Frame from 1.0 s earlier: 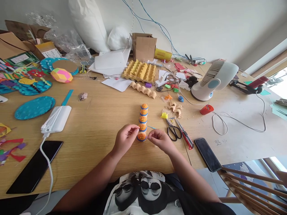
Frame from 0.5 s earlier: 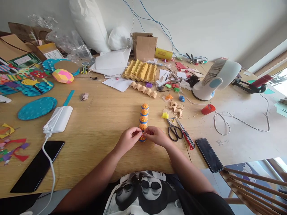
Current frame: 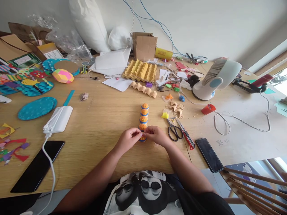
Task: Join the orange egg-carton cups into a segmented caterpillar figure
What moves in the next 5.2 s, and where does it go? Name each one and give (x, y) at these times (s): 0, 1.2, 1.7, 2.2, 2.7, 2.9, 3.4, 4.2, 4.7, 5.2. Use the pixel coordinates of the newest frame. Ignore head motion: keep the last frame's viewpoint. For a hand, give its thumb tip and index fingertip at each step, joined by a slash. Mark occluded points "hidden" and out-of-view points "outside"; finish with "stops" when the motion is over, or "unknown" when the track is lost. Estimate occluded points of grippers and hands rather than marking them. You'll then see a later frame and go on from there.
left hand: (142, 133)/(142, 135) (143, 134)/(142, 136) (142, 133)/(141, 135) (143, 134)/(141, 135) (142, 133)/(141, 135) (142, 133)/(141, 135) (142, 133)/(141, 134) (142, 133)/(142, 132) (146, 138)/(146, 133) (143, 135)/(143, 135)
right hand: (142, 135)/(144, 135) (142, 135)/(143, 135) (144, 135)/(143, 135) (143, 135)/(144, 135) (145, 136)/(143, 135) (145, 135)/(142, 135) (148, 136)/(141, 134) (151, 131)/(145, 129) (151, 130)/(149, 126) (149, 134)/(144, 128)

